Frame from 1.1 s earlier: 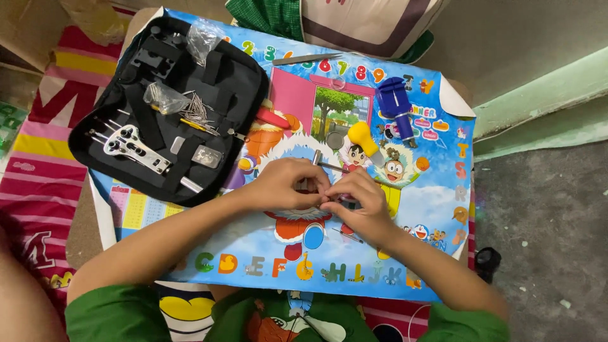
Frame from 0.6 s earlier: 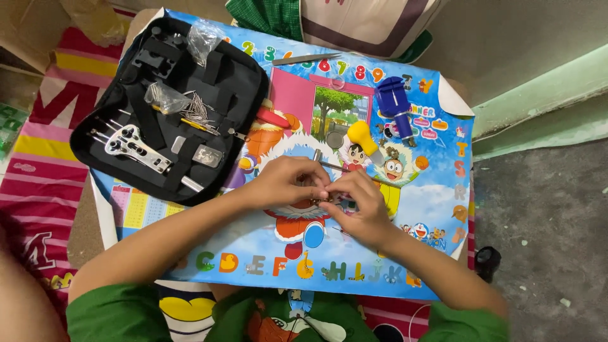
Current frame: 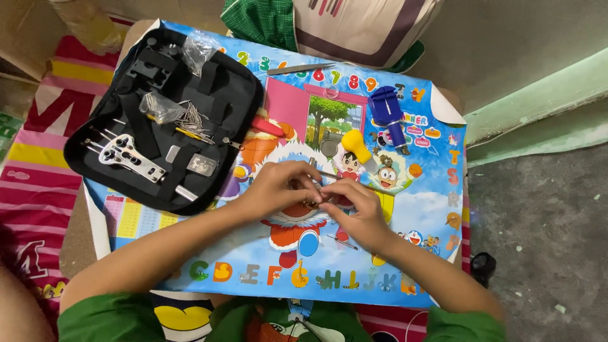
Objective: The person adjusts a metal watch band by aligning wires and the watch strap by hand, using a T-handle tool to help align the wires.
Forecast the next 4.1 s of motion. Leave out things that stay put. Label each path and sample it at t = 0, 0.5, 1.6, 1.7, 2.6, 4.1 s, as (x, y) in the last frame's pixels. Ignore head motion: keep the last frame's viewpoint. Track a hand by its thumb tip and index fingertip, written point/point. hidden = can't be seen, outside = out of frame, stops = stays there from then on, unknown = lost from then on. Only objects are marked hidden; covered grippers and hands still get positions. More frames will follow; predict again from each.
metal-band wristwatch: (313, 199) (317, 196) (321, 208) (321, 210) (323, 204) (330, 203)
left hand: (322, 201)/(322, 183) (317, 206)/(323, 184) (319, 213)/(321, 199) (322, 218)/(321, 201) (323, 214)/(302, 224) (323, 209)/(327, 203)
right hand: (320, 204)/(319, 191) (321, 201)/(325, 191) (318, 215)/(321, 209) (322, 218)/(324, 212) (331, 213)/(340, 201) (327, 213)/(335, 199)

